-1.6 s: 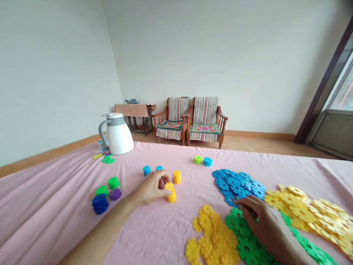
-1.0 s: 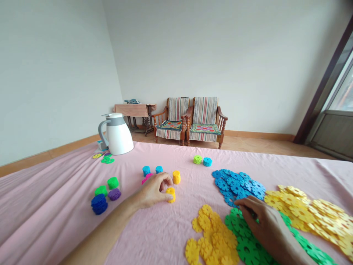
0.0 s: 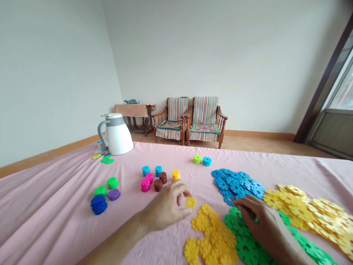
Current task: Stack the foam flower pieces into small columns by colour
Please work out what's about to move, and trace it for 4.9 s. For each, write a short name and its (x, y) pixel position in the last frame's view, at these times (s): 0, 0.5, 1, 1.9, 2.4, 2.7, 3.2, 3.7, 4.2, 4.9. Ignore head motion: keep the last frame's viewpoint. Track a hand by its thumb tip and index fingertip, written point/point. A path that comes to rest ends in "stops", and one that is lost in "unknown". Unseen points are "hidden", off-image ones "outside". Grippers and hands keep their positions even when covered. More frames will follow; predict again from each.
yellow flower piece: (191, 202) (169, 189) (170, 189) hidden hidden hidden hidden hidden hidden hidden
yellow flower piece: (196, 223) (196, 223) (196, 223) (169, 188) (170, 189) (170, 189) hidden hidden hidden hidden
yellow flower piece: hidden hidden hidden (197, 224) (197, 224) (197, 224) (197, 224) (169, 184) (170, 188) (170, 188)
left hand: (188, 211)/(190, 201) (169, 195)/(171, 189) (201, 240)/(201, 218) (169, 192)/(169, 187) (172, 190)/(173, 186) (196, 230)/(195, 216) (199, 236)/(198, 224) (168, 188)/(169, 184) (169, 192)/(172, 188) (194, 263)/(203, 249)

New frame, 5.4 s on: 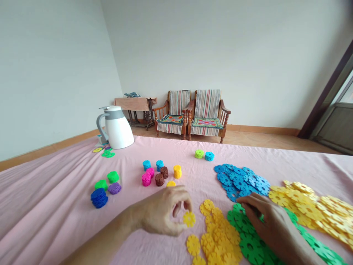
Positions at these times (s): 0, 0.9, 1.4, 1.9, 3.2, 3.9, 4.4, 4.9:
yellow flower piece: (189, 219) (171, 184) (170, 185) (170, 185) hidden hidden hidden hidden
yellow flower piece: (193, 245) (193, 245) (194, 245) (190, 247) (170, 184) stops
yellow flower piece: hidden hidden hidden hidden hidden hidden (205, 216) (191, 212)
left hand: (182, 226)/(190, 215) (175, 200)/(178, 194) (191, 260)/(200, 246) outside/(195, 244) (167, 189)/(171, 182) (207, 216)/(222, 205) (203, 218)/(215, 220) (193, 206)/(200, 207)
right hand: (243, 205)/(236, 202) (244, 204)/(237, 201) (236, 208)/(229, 205) (224, 208)/(220, 215) (232, 202)/(226, 200) (231, 203)/(224, 201) (231, 204)/(225, 206) (231, 204)/(226, 208)

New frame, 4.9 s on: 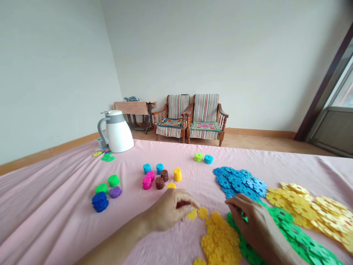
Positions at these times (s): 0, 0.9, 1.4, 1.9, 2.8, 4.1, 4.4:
yellow flower piece: (192, 213) (177, 184) (171, 185) (172, 186) (172, 186) hidden hidden
left hand: (193, 207)/(201, 209) (177, 192)/(181, 185) (171, 189)/(174, 185) (170, 192)/(176, 182) (153, 200)/(158, 203) (155, 202)/(163, 204) (155, 213)/(164, 218)

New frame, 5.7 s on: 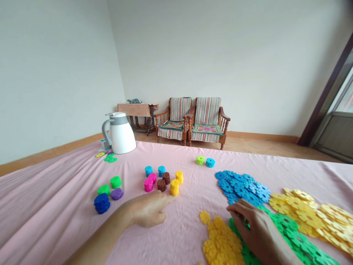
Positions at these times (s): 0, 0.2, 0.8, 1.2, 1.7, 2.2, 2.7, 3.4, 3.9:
left hand: (162, 215)/(176, 207) (163, 215)/(177, 205) (169, 184)/(170, 185) (170, 189)/(173, 188) (171, 200)/(171, 194) (169, 201)/(171, 195) (169, 201)/(171, 195) (170, 190)/(170, 185) (172, 188)/(173, 178)
right hand: (232, 212)/(228, 218) (232, 212)/(228, 218) (232, 212)/(227, 218) (231, 206)/(221, 200) (191, 195)/(185, 185) (185, 195)/(179, 185) (185, 196)/(176, 185) (200, 190)/(194, 183) (244, 197)/(239, 191)

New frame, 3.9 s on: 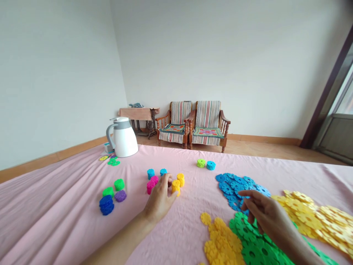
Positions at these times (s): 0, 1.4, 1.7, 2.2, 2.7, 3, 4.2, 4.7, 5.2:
left hand: (174, 190)/(174, 180) (178, 190)/(181, 180) (178, 188)/(179, 174) (176, 186)/(177, 170) (176, 188)/(176, 171) (168, 182)/(170, 176) (174, 215)/(181, 209) (189, 214)/(195, 210) (203, 223)/(208, 219)
right hand: (243, 198)/(238, 193) (241, 204)/(235, 203) (239, 205)/(234, 203) (239, 204)/(234, 203) (239, 205)/(234, 202) (246, 201)/(241, 196) (247, 202)/(241, 196) (245, 204)/(238, 198) (244, 205)/(237, 202)

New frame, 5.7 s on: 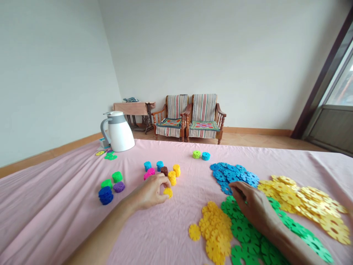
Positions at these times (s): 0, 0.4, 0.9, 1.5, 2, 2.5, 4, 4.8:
yellow flower piece: (194, 232) (194, 232) (194, 231) (190, 226) (187, 233) (168, 192) stops
pile of small yellow flower pieces: (216, 230) (216, 230) (216, 230) (216, 230) (216, 230) (216, 230) (221, 229) (201, 215)
left hand: (164, 195)/(171, 191) (170, 195)/(174, 192) (193, 244)/(198, 232) (186, 235)/(194, 223) (183, 240)/(190, 230) (163, 195)/(170, 190) (239, 251)/(234, 224) (231, 245)/(233, 240)

